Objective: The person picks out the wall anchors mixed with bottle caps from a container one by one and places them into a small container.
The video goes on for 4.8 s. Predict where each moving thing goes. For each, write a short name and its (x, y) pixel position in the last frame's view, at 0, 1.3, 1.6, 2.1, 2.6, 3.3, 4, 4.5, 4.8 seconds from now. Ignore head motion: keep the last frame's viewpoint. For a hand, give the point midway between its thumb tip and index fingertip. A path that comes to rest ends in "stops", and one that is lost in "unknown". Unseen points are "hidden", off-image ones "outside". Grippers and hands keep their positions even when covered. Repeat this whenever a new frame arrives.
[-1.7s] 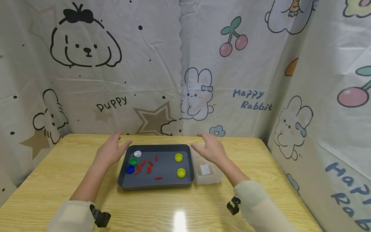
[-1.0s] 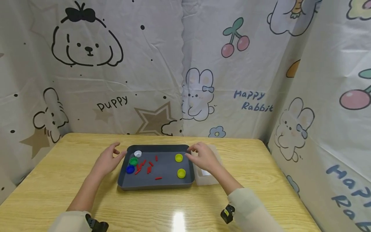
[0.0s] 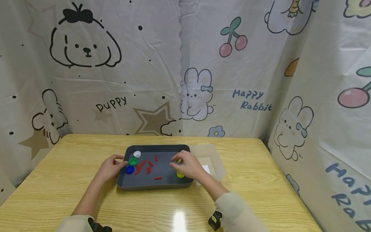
right hand: (171, 163) (159, 176) stops

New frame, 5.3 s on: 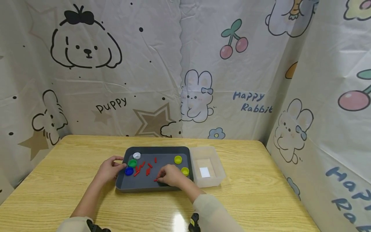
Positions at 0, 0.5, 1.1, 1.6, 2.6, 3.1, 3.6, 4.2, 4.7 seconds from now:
red wall anchor: (156, 180) (158, 176) (162, 169) (169, 162) (187, 154) (197, 152) stops
right hand: (158, 178) (160, 175) (164, 168) (171, 162) (188, 155) (198, 152) stops

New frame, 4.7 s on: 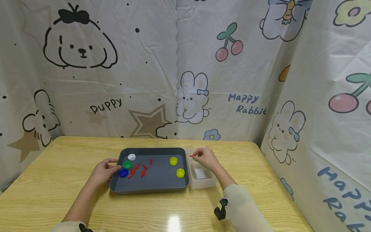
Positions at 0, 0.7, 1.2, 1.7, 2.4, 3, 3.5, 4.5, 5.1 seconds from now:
right hand: (193, 156) (193, 153) (188, 152) (180, 152) (168, 154) (158, 157) (154, 158) (152, 162) (151, 161)

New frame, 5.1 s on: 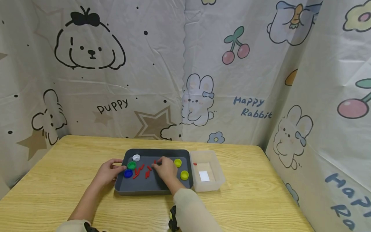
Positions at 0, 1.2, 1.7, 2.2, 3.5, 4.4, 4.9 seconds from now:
red wall anchor: (155, 162) (154, 160) (157, 162) (159, 163) (167, 162) (175, 160) (181, 158)
right hand: (156, 162) (157, 160) (160, 161) (162, 162) (169, 162) (177, 160) (184, 159)

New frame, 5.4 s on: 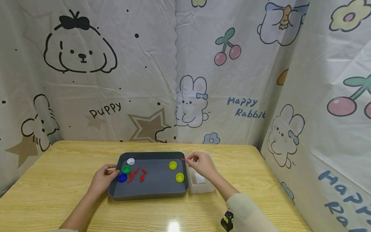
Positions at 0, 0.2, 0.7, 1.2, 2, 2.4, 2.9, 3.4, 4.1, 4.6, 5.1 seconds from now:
red wall anchor: (183, 159) (188, 159) (196, 158) (199, 158) (199, 157) (198, 166) stops
right hand: (187, 160) (190, 159) (199, 158) (201, 157) (201, 157) (201, 156) (200, 156) (192, 155) (181, 156) (173, 158) (164, 161)

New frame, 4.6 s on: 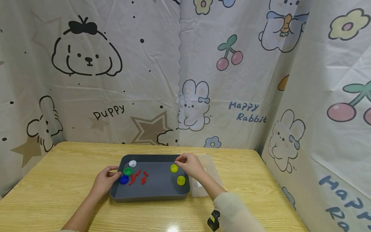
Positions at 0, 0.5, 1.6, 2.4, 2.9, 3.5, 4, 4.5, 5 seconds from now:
right hand: (175, 161) (166, 164) (153, 173) (150, 173) (148, 174) (148, 174) (148, 174) (149, 173) (152, 173)

